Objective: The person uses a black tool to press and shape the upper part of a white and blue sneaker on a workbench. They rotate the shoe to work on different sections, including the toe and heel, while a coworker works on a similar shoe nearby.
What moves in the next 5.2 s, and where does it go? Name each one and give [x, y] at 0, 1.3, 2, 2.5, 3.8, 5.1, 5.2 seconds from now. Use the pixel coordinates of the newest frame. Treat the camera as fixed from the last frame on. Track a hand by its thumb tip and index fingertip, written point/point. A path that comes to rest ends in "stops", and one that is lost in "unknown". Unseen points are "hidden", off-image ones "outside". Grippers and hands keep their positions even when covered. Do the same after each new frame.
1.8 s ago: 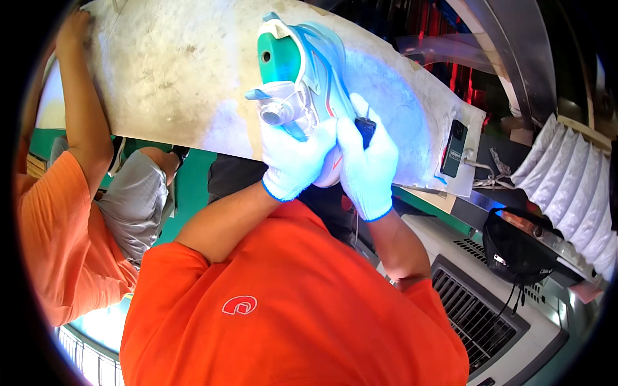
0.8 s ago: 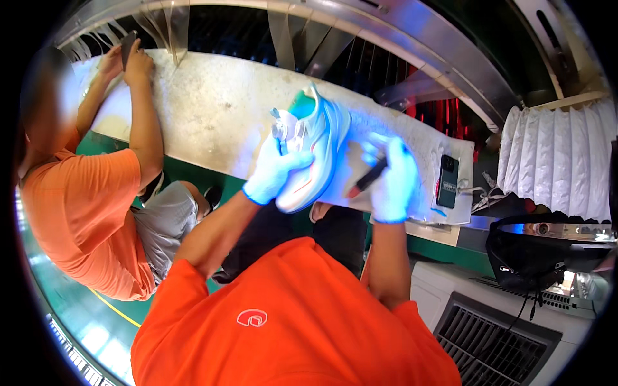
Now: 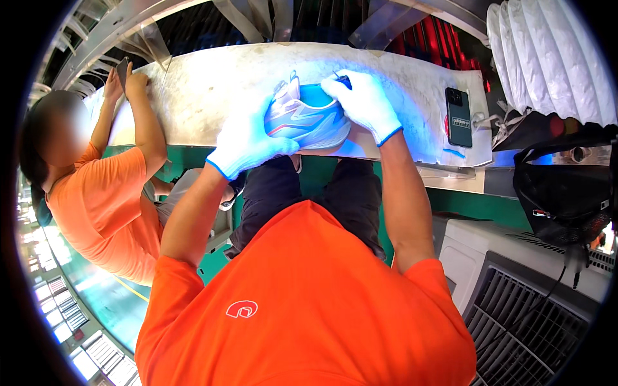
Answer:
white and blue sneaker: [307, 118] [311, 121] [269, 155] [287, 182] [326, 152] [291, 112] [291, 113]
black-handled knife tool: [344, 83] [388, 107] stops
left hand: [292, 147]/[279, 86] [300, 144]/[279, 101] [252, 146]/[282, 138] [268, 173]/[292, 174] [277, 150]/[276, 139] [244, 98]/[244, 90] [245, 98]/[244, 91]
right hand: [325, 83]/[331, 88] [328, 118]/[326, 107] [269, 207]/[285, 152] [294, 237]/[305, 195] [325, 194]/[342, 154] [330, 104]/[329, 92] [329, 107]/[328, 95]

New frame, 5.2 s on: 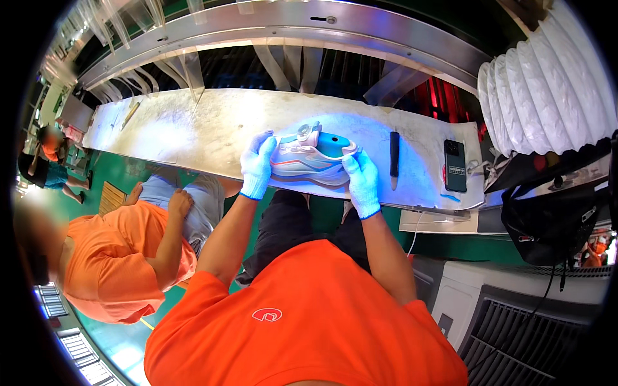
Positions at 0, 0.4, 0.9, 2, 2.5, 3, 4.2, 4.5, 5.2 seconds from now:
white and blue sneaker: [311, 158] [315, 142] [313, 139] [345, 131] [337, 126] [337, 126] [343, 138] outside hidden
black-handled knife tool: [394, 158] [394, 158] [396, 158] [393, 166] [385, 161] [382, 156] [407, 187] stops
left hand: [271, 140]/[270, 133] [277, 127]/[277, 122] [296, 128]/[286, 120] [300, 112]/[301, 109] [292, 105]/[296, 108] [290, 106]/[295, 107] [289, 113]/[297, 117] [307, 120]/[304, 121] [316, 121]/[310, 121]
right hand: [345, 155]/[344, 145] [357, 135]/[354, 138] [393, 161]/[407, 142] [383, 163]/[385, 162] [374, 162]/[376, 161] [371, 158]/[373, 158] [382, 156]/[383, 141] [475, 28]/[521, 33] [431, 128]/[433, 135]

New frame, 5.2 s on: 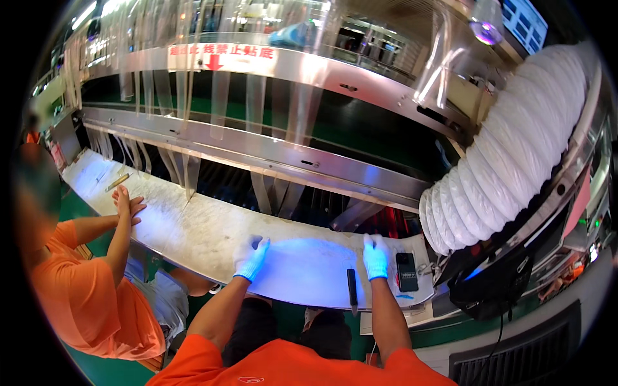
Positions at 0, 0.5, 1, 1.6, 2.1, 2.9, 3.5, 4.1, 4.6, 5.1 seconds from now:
black-handled knife tool: [352, 290] [352, 290] [352, 290] [343, 281] [335, 272] [329, 244] [333, 260] [327, 253] [332, 253] [313, 249]
left hand: [267, 241]/[261, 241] [268, 246]/[264, 240] [347, 275]/[351, 263] [332, 290]/[342, 269] [324, 271]/[338, 265] [342, 260]/[343, 256] [335, 275]/[333, 274] [335, 270]/[333, 268] [339, 275]/[336, 275] [327, 270]/[326, 267]
right hand: [366, 236]/[369, 242] [358, 250]/[362, 256] [360, 252]/[364, 256] [362, 253]/[366, 258] [363, 252]/[366, 257] [364, 253]/[367, 259] [364, 252]/[368, 258] [362, 251]/[366, 256] stops

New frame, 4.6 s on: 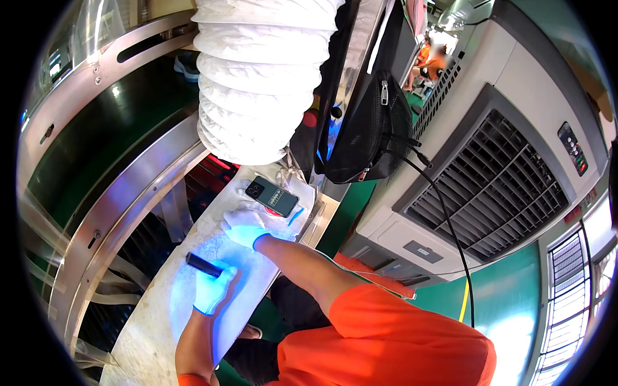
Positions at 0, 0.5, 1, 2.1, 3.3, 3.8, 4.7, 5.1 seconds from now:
black-handled knife tool: [206, 266] [193, 280] [193, 278] [202, 275] [211, 278] [201, 282] [197, 280] [211, 280]
left hand: [233, 271]/[231, 274] [223, 277]/[219, 275] [215, 272]/[214, 275] [197, 266]/[202, 267] [186, 261]/[195, 260] [202, 278]/[195, 267] [217, 274]/[215, 272] [223, 276]/[218, 273]

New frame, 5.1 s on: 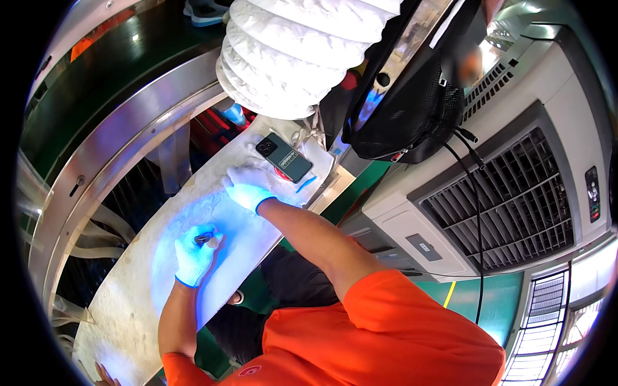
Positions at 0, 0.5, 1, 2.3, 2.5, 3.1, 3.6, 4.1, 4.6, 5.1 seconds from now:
black-handled knife tool: [204, 239] [188, 234] [196, 232] [219, 219] [219, 217] [225, 215] [225, 214] [231, 208] [229, 211] [220, 223]
light blue shoe sole: [206, 13] [206, 13] [206, 13] [206, 13] [206, 13] [209, 13] [121, 52] [29, 174] stops
left hand: [217, 237]/[213, 233] [210, 231]/[205, 227] [215, 235]/[208, 229] [224, 239]/[213, 225] [223, 235]/[215, 224] [223, 232]/[218, 216] [222, 229]/[219, 212] [227, 226]/[224, 212] [227, 229]/[228, 209] [205, 231]/[206, 222]
right hand: [228, 180]/[237, 179] [228, 179]/[238, 179] [229, 179]/[239, 178] [233, 176]/[245, 176] [236, 170]/[247, 173] [208, 26]/[221, 18] [124, 64]/[125, 59] [171, 188]/[164, 181] [255, 102]/[255, 93] [147, 173]/[148, 154]

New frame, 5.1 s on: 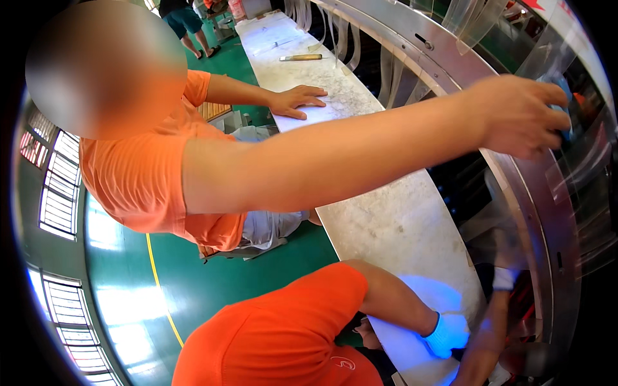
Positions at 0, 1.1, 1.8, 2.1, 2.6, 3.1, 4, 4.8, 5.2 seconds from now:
left hand: [456, 339]/[460, 335] [458, 347]/[465, 344] [448, 355]/[460, 349] [457, 350]/[460, 344] [454, 353]/[463, 343] [454, 355]/[464, 346] [447, 353]/[453, 346] stops
right hand: [501, 238]/[514, 238] [453, 356]/[472, 357] [453, 362]/[472, 366] [451, 364]/[473, 367] [450, 366]/[470, 366] [448, 366]/[469, 363] [448, 360]/[465, 359] [453, 356]/[464, 359] [453, 356]/[463, 359]

